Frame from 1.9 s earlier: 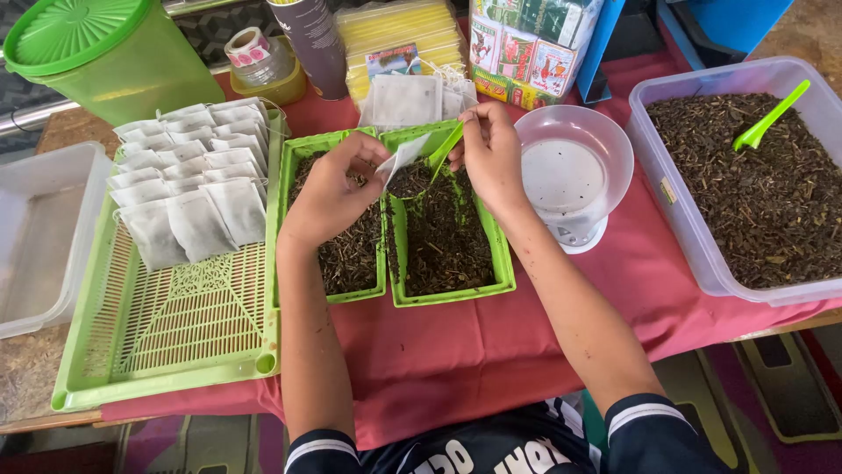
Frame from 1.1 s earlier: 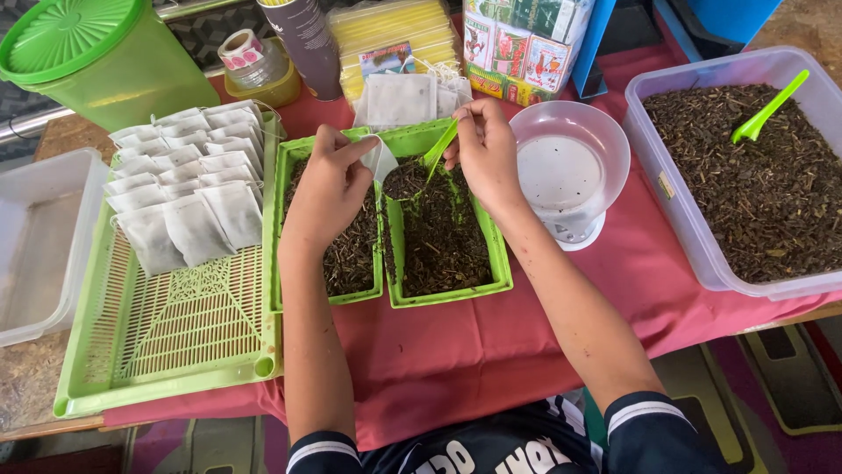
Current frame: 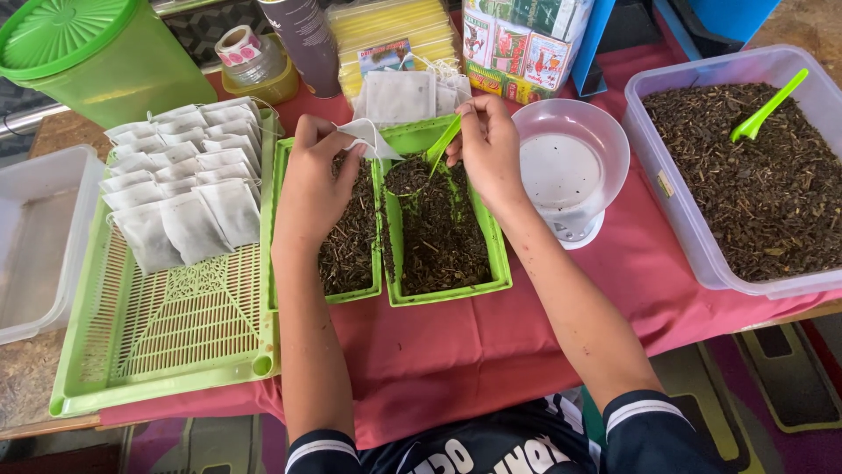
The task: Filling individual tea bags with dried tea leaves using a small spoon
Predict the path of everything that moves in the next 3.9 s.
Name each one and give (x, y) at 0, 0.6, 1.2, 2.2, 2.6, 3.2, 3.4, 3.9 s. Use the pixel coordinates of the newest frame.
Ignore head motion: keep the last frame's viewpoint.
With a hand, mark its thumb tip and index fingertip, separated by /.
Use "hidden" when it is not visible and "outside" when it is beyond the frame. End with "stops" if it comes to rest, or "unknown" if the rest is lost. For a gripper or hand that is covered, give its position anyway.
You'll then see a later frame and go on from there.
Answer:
white drawstring tea bag: (370, 140) (358, 152) (364, 168) (376, 170) (377, 169) (365, 160) (371, 156) (384, 158)
small green plastic spoon: (429, 157) (430, 155) (435, 146) (425, 153) (426, 152) (414, 141) (416, 140) (427, 135)
left hand: (361, 149)/(356, 148) (332, 136)/(342, 128) (369, 163)/(374, 144) (372, 161)/(389, 150) (374, 157)/(389, 146) (368, 151)/(380, 141) (374, 153)/(385, 120) (373, 152)/(377, 137)
right hand: (469, 108)/(458, 113) (473, 106)/(462, 110) (485, 102)/(475, 102) (468, 113)/(464, 114) (467, 113)/(462, 115) (450, 109)/(445, 112) (459, 104)/(455, 109) (463, 97)/(462, 100)

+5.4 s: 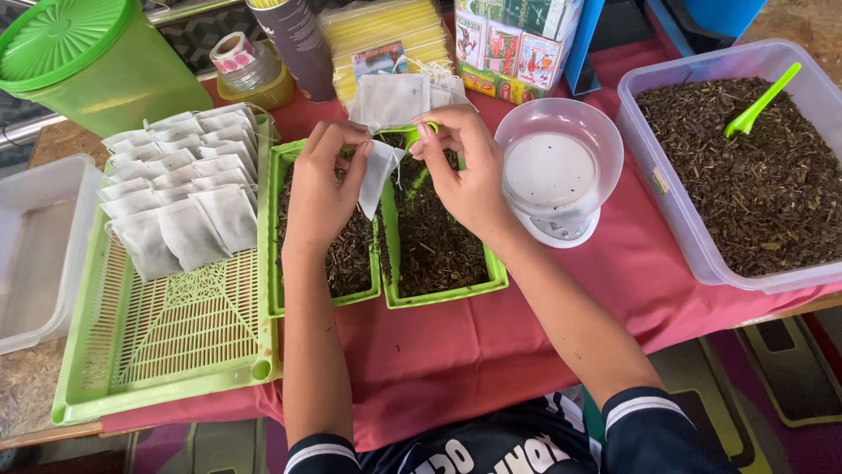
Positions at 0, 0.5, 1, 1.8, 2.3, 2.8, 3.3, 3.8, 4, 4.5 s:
white drawstring tea bag: (376, 175) (373, 170) (378, 170) (352, 157) (355, 156) (350, 158) (353, 163) (371, 181) stops
small green plastic spoon: (410, 132) (391, 138) (402, 126) (412, 140) (400, 164) (412, 228) (413, 220) (431, 151) (435, 136) (418, 120)
left hand: (367, 146)/(367, 145) (368, 142)/(363, 139) (364, 141)/(356, 137) (331, 127)/(330, 125) (334, 126)/(331, 125) (329, 126)/(334, 125) (333, 133)/(343, 133) (361, 160)/(368, 156) (364, 163)/(365, 160) (361, 153)/(358, 151)
right hand: (426, 131)/(424, 119) (400, 150)/(391, 141) (440, 127)/(431, 112) (418, 132)/(425, 128) (402, 147)/(397, 142) (401, 185)/(409, 206) (411, 159)/(409, 182) (472, 92)/(468, 117) (488, 82)/(479, 111) (474, 90)/(468, 100)

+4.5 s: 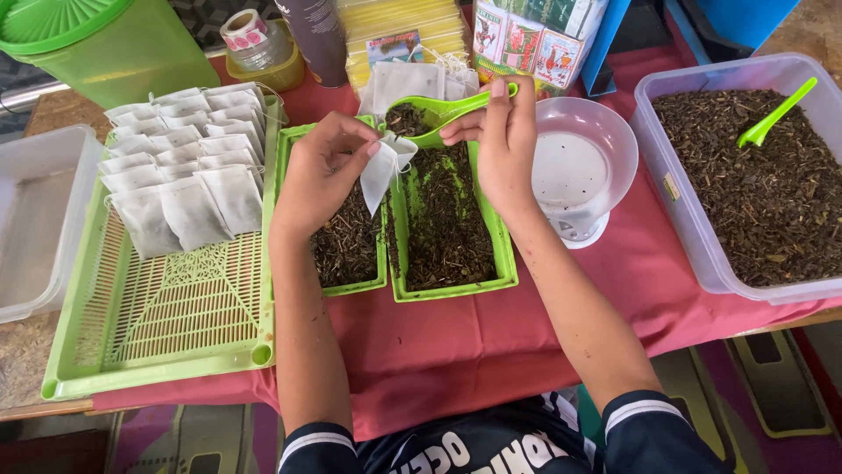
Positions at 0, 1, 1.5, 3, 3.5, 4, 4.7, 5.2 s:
small green plastic spoon: (437, 113) (422, 110) (438, 153) (458, 126) (435, 108) (422, 96) (444, 222) (442, 225)
left hand: (376, 144)/(373, 142) (363, 137)/(362, 126) (354, 129)/(352, 119) (368, 136)/(369, 138) (373, 137)/(371, 137) (360, 125)/(360, 126) (345, 117)/(349, 118) (353, 123)/(351, 123)
right hand: (497, 86)/(488, 96) (475, 141)/(458, 122) (444, 139)/(435, 133) (513, 75)/(506, 95) (490, 87)/(482, 91) (482, 115)/(471, 102) (411, 171)/(402, 161) (414, 143)/(414, 147)

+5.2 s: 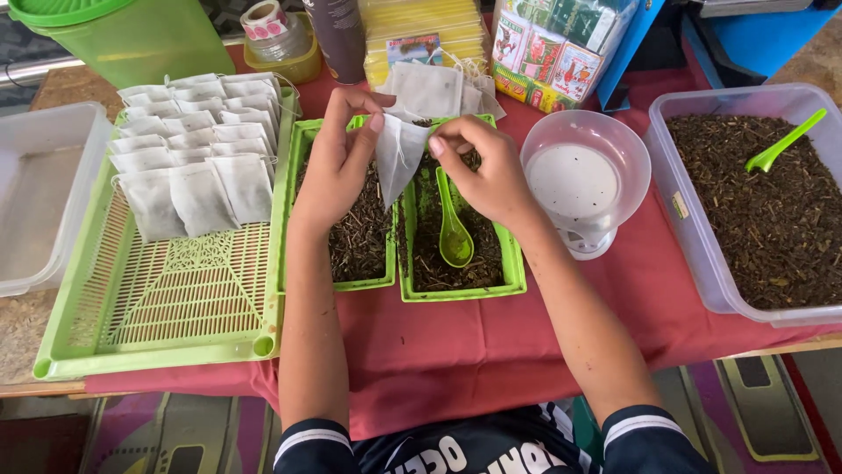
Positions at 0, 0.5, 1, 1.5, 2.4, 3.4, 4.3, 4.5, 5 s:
white drawstring tea bag: (399, 155) (406, 158) (401, 167) (423, 156) (408, 135) (421, 133) (396, 115) (397, 117) (418, 128)
left hand: (377, 120)/(375, 120) (392, 129)/(393, 121) (390, 130)/(394, 126) (401, 148)/(397, 124) (384, 126)/(378, 136) (409, 145)/(408, 136) (400, 155)/(389, 162) (411, 154)/(397, 164) (410, 150)/(406, 140)
right hand: (433, 144)/(433, 148) (426, 153)/(428, 140) (430, 160)/(417, 142) (447, 129)/(442, 125) (414, 170)/(406, 155) (424, 141)/(422, 135) (428, 155)/(423, 149) (424, 155)/(419, 137) (438, 142)/(437, 137)

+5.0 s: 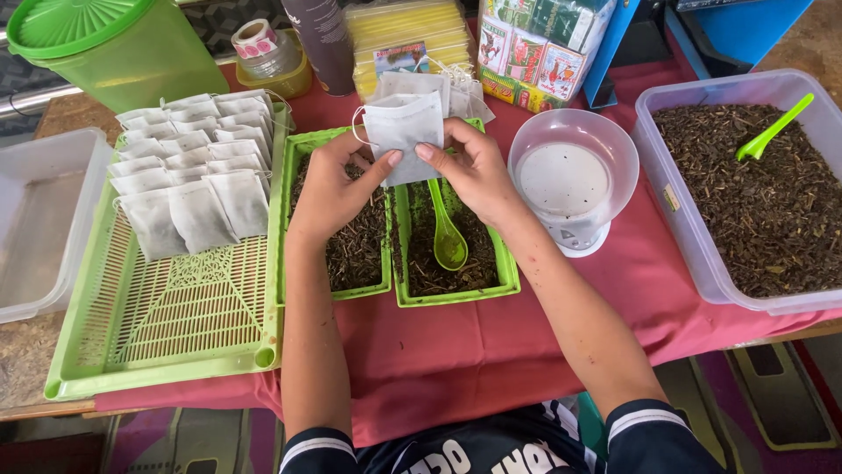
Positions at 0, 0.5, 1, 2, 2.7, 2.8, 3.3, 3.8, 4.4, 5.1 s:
white drawstring tea bag: (404, 136) (399, 136) (407, 131) (389, 127) (395, 145) (394, 147) (393, 154) (400, 149) (390, 131) (401, 163)
left hand: (396, 158)/(393, 148) (393, 153)/(388, 152) (409, 179)/(404, 179) (393, 146)/(387, 144) (388, 135)/(389, 139) (388, 137)/(384, 143) (391, 141)/(377, 154) (393, 156)/(391, 146) (376, 135)/(378, 138) (391, 157)/(382, 142)
right hand: (425, 148)/(424, 143) (411, 156)/(406, 145) (413, 152)/(406, 140) (407, 165)/(395, 168) (414, 158)/(405, 158) (415, 156)/(406, 158) (411, 161)/(406, 157) (420, 153)/(420, 160) (420, 155)/(414, 149) (421, 151)/(419, 150)

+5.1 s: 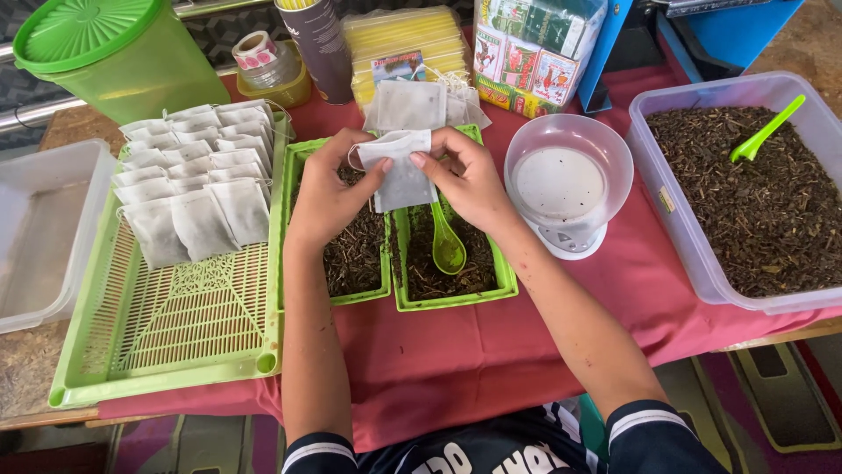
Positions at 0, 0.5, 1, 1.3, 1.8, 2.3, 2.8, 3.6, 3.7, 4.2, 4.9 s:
white drawstring tea bag: (399, 169) (399, 173) (411, 169) (407, 165) (395, 147) (485, 166) (499, 181) (495, 190) (496, 187) (497, 193) (489, 180)
left hand: (389, 163)/(380, 148) (394, 164)/(388, 150) (392, 170)/(388, 163) (389, 161)/(383, 159) (359, 141)/(363, 149) (452, 150)/(454, 152) (467, 163)/(473, 166) (462, 170)/(465, 171) (462, 168)/(465, 172) (463, 174)/(467, 178) (455, 175)/(459, 174)
right hand: (419, 156)/(417, 155) (416, 159)/(418, 162) (430, 142)/(426, 142) (429, 141)/(428, 143) (456, 159)/(455, 115) (577, 312)/(593, 257) (567, 301)/(585, 251) (549, 289)/(569, 246) (552, 289)/(555, 264) (548, 257)/(551, 248) (503, 166)/(493, 135)

